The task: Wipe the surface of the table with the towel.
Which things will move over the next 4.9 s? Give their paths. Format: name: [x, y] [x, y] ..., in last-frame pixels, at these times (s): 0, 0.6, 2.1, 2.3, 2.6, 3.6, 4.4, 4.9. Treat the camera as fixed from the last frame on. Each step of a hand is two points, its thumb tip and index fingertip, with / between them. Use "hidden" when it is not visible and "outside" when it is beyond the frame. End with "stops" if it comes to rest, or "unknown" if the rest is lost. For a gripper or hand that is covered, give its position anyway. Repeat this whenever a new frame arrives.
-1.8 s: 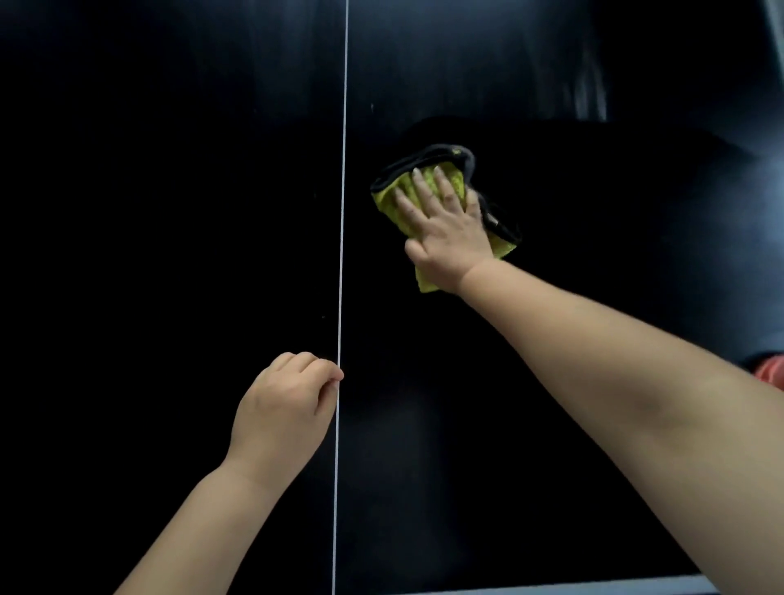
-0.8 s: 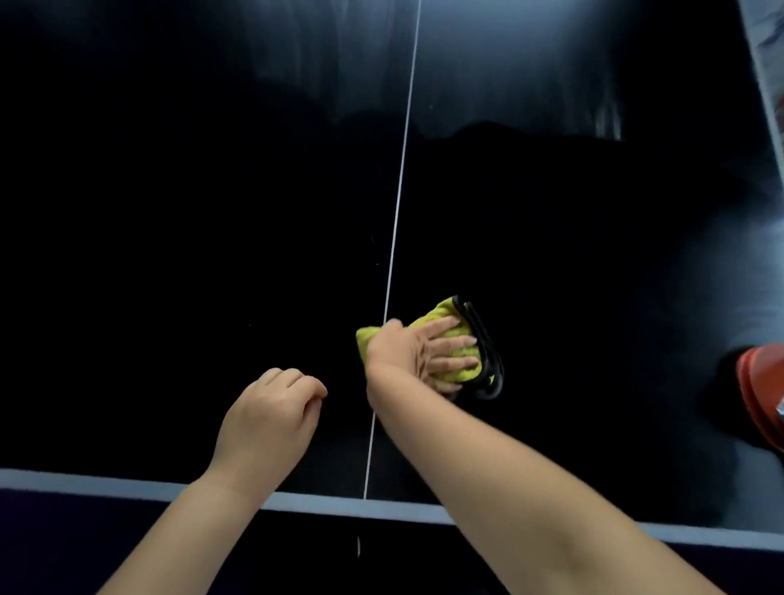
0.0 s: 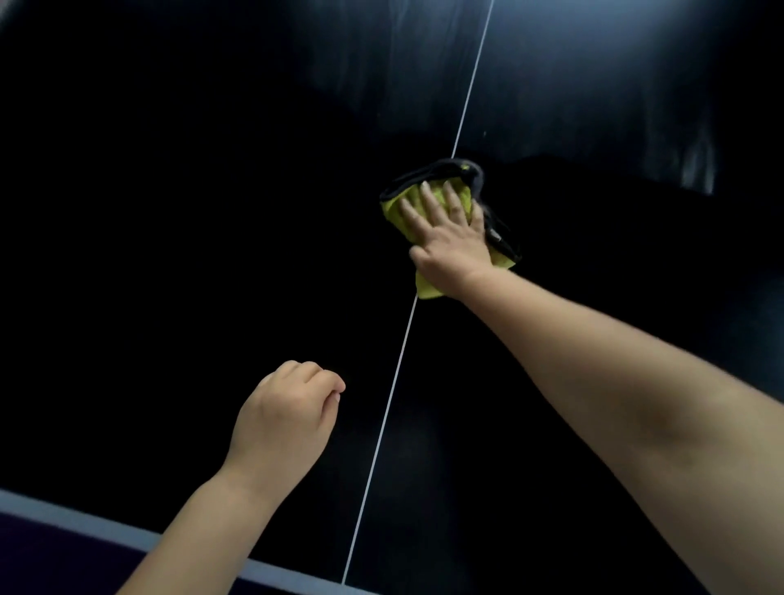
yellow towel with dark edging: [446, 226] [379, 555] outside outside outside outside outside outside
left hand: [329, 388]/[336, 393] outside outside outside outside outside outside outside
right hand: [412, 248]/[402, 195] outside/[322, 525] outside outside outside outside outside outside

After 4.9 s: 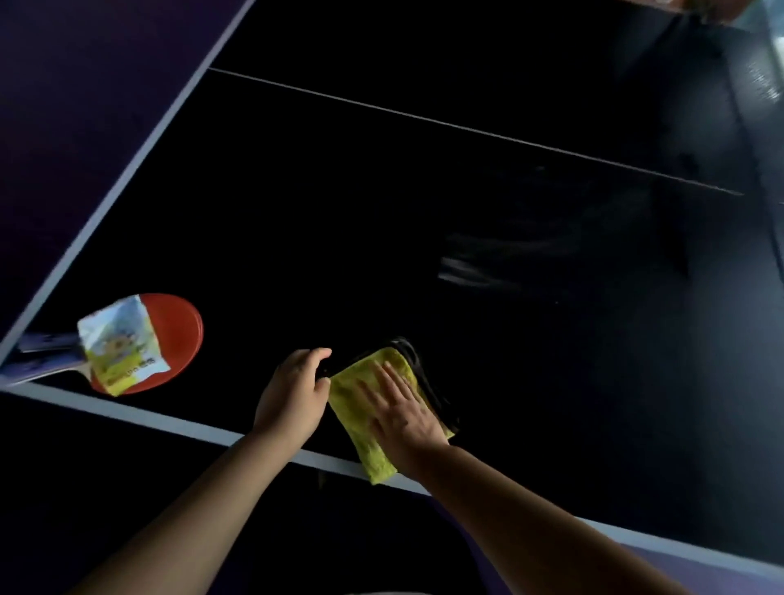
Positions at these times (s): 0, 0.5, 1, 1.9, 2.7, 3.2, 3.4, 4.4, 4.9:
yellow towel with dark edging: [386, 405] [383, 361] [409, 199] [478, 149] [442, 352] [448, 455] [469, 429] [524, 157] [558, 206]
left hand: [324, 371]/[325, 343] [317, 344]/[324, 312] [376, 300]/[364, 256] [437, 255]/[423, 208] [363, 389]/[351, 357] [388, 436]/[376, 401] [408, 426]/[396, 389] [507, 283]/[487, 236] [508, 288]/[487, 243]
right hand: [363, 414]/[358, 376] [353, 394]/[337, 352] [385, 215]/[380, 187] [459, 159]/[455, 132] [420, 372]/[405, 329] [440, 493]/[406, 449] [468, 460]/[432, 424] [509, 171]/[505, 145] [543, 217]/[537, 187]

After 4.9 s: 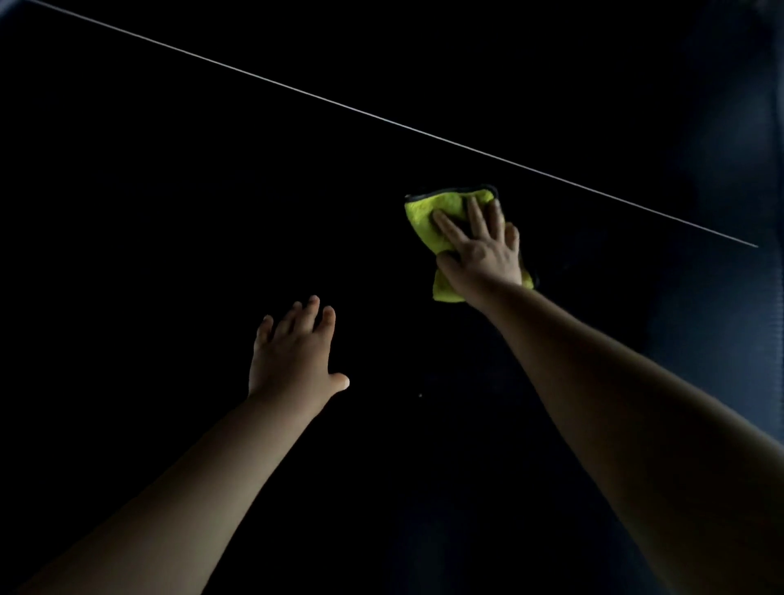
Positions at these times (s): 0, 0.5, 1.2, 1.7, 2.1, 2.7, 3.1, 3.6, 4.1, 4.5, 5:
yellow towel with dark edging: [466, 242] [372, 474] outside outside [462, 368] [567, 209] [586, 290] [518, 516] outside outside [623, 374]
left hand: [349, 368]/[329, 294] [283, 509]/[273, 440] outside outside/[314, 554] [416, 455]/[387, 382] [476, 401]/[446, 324] [475, 409]/[445, 332] [439, 538]/[411, 466] outside outside [585, 466]/[569, 385]
right hand: [440, 256]/[439, 208] [337, 502]/[333, 426] outside outside [434, 389]/[423, 338] [545, 218]/[543, 181] [561, 295]/[557, 253] [485, 541]/[472, 472] outside outside [600, 391]/[588, 338]

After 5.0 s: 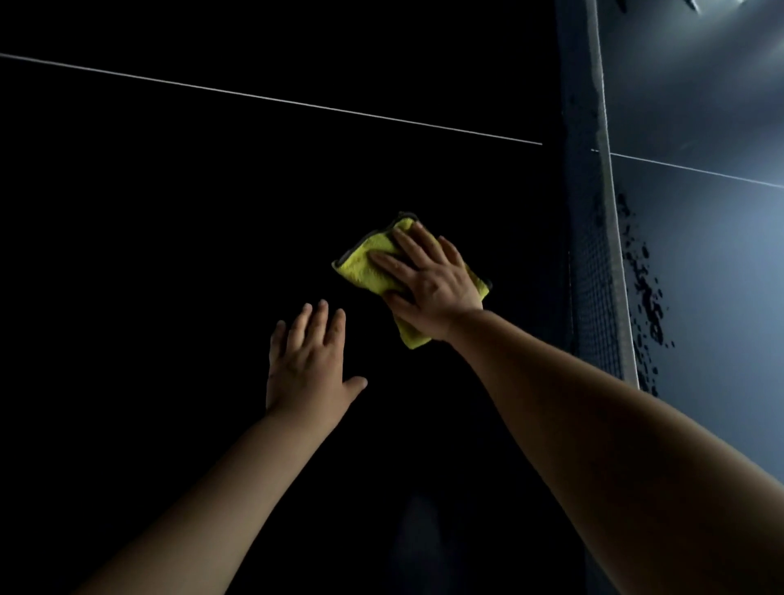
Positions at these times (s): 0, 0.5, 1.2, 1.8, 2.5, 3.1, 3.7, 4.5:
yellow towel with dark edging: [410, 276] [459, 155] [474, 347] outside [490, 300] [518, 153] [536, 282] outside
left hand: [369, 365]/[339, 293] [381, 342]/[364, 265] [374, 383]/[365, 319] [355, 527]/[361, 451] [410, 352]/[395, 279] [415, 321]/[408, 252] [422, 332]/[416, 276] outside/[301, 527]
right hand: [388, 296]/[377, 251] [438, 161]/[438, 127] [444, 353]/[458, 301] outside/[435, 580] [455, 297]/[478, 251] [497, 149]/[511, 117] [512, 279]/[533, 240] outside/[518, 563]

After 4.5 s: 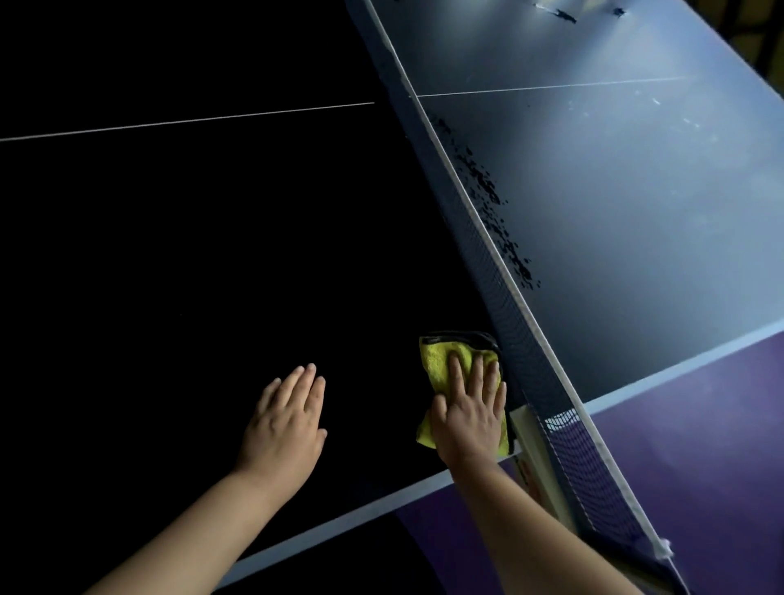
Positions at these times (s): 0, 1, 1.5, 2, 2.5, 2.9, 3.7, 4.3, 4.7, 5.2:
yellow towel with dark edging: [463, 390] [383, 482] [77, 586] outside [151, 522] [371, 426] [374, 376] [52, 444] [12, 425] [269, 330]
left hand: [311, 454]/[304, 391] [185, 571]/[179, 496] outside outside outside [260, 485]/[248, 426] [190, 494]/[180, 434] outside outside [206, 385]/[182, 339]
right hand: [439, 393]/[456, 353] [349, 490]/[382, 430] outside/[51, 537] outside [110, 562]/[106, 494] [347, 442]/[346, 392] [335, 373]/[369, 332] outside/[15, 409] outside [239, 346]/[240, 303]

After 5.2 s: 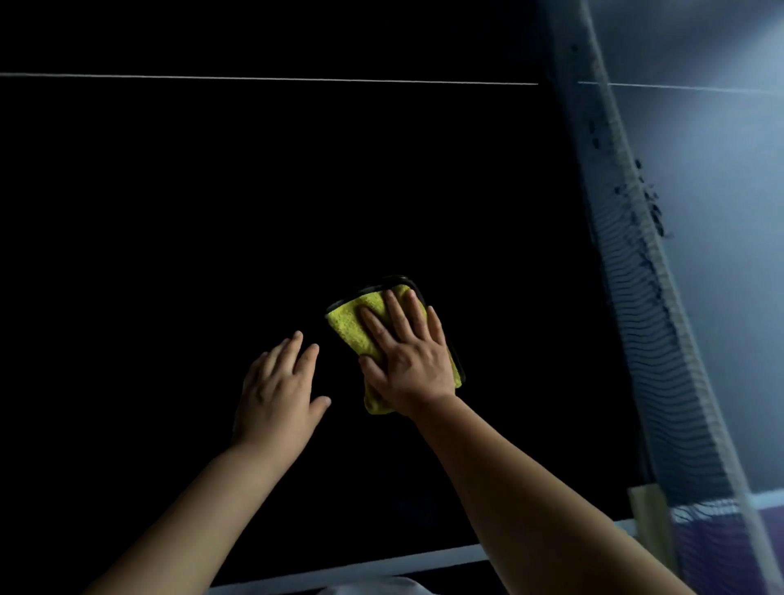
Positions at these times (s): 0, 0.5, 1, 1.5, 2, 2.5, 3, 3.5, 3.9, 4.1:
yellow towel with dark edging: [394, 343] [578, 302] [401, 284] [172, 301] [303, 257] [544, 226] [520, 219] [307, 202] [205, 195] [264, 181]
left hand: [329, 392]/[312, 337] [427, 374]/[421, 317] [271, 387]/[248, 331] [138, 398]/[98, 350] [262, 328]/[233, 277] [442, 302]/[429, 257] [385, 284]/[368, 241] [227, 279]/[202, 238] [179, 270]/[145, 229] [231, 246]/[201, 203]
right hand: [363, 355]/[368, 307] [549, 300]/[567, 264] [371, 277]/[393, 238] [127, 317]/[119, 266] [269, 266]/[270, 223] [521, 222]/[531, 188] [492, 212]/[517, 182] [272, 206]/[284, 159] [168, 208]/[160, 164] [235, 189]/[227, 146]

